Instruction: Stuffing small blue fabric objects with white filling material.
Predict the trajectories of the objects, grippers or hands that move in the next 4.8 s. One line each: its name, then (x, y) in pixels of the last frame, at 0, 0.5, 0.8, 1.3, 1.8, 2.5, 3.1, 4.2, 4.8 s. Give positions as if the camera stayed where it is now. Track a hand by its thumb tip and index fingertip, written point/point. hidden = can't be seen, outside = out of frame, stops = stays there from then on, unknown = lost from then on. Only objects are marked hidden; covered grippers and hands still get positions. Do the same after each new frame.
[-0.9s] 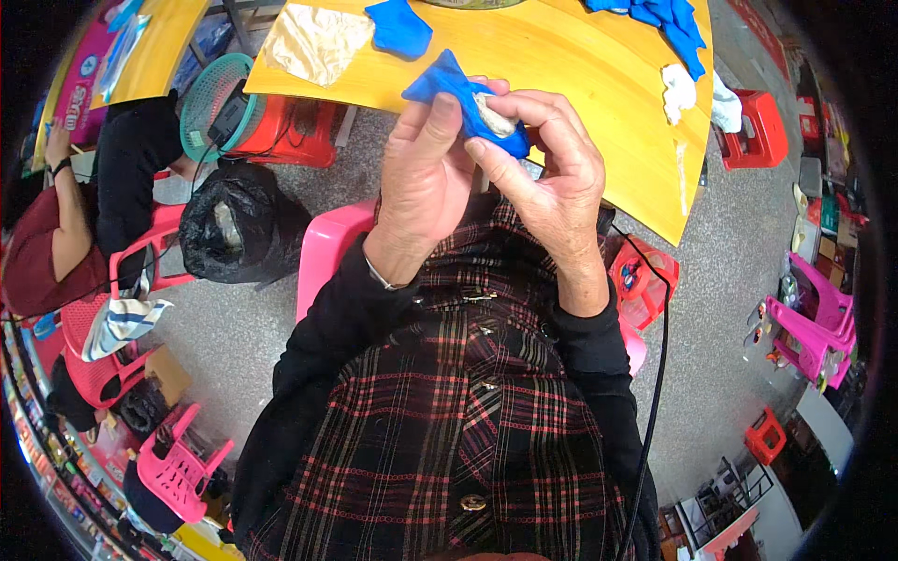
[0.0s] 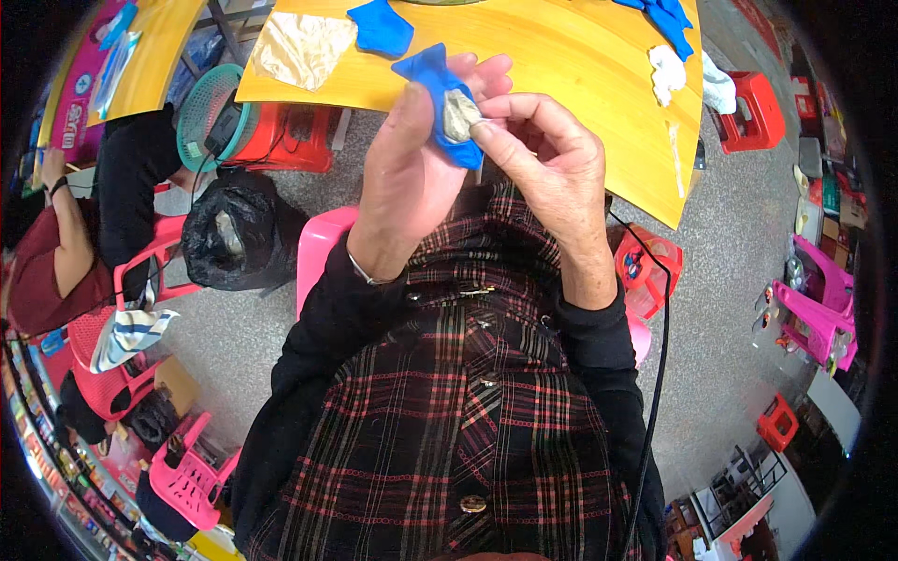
blue fabric pouch: (443, 104) (453, 103) (456, 109) (453, 102) (454, 111) (474, 110) (501, 104) (462, 102) (456, 103)
white filling wad: (460, 115) (461, 107) (461, 107) (449, 112) (459, 108) (472, 104) (501, 87) (476, 88) (488, 100)
left hand: (410, 89)/(466, 57) (463, 117)/(461, 87) (465, 107)/(453, 89) (468, 113)/(453, 86) (464, 114)/(447, 88) (456, 93)/(465, 74) (419, 86)/(441, 70) (453, 110)/(465, 64) (426, 75)/(472, 62)
right hand: (482, 129)/(484, 106) (495, 126)/(498, 118) (494, 129)/(499, 120) (491, 126)/(496, 118) (485, 133)/(496, 130) (517, 116)/(524, 99) (569, 108)/(576, 90) (494, 133)/(497, 87) (482, 153)/(500, 118)

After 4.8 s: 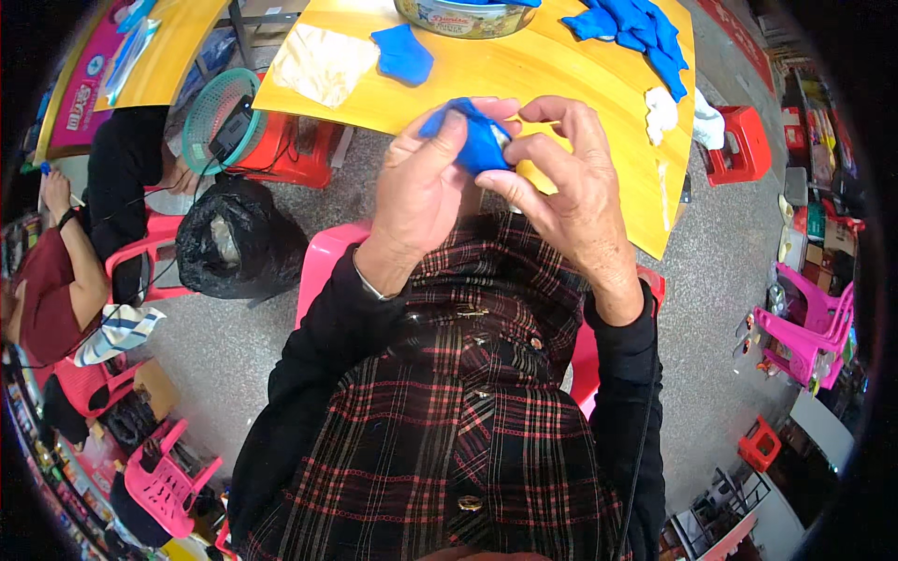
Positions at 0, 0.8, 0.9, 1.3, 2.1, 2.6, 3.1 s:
blue fabric pouch: (471, 137) (472, 127) (467, 120) (489, 126) (486, 128) (511, 124) (500, 118)
left hand: (448, 110)/(489, 100) (475, 118)/(492, 100) (479, 128)/(487, 101) (501, 149)/(500, 106) (502, 141)/(508, 128) (516, 154)/(512, 127) (487, 116)/(489, 86)
right hand: (490, 185)/(510, 154) (486, 178)/(481, 125) (484, 175)/(477, 126) (509, 190)/(495, 119) (512, 179)/(501, 120) (531, 157)/(527, 134) (529, 154)/(538, 125)

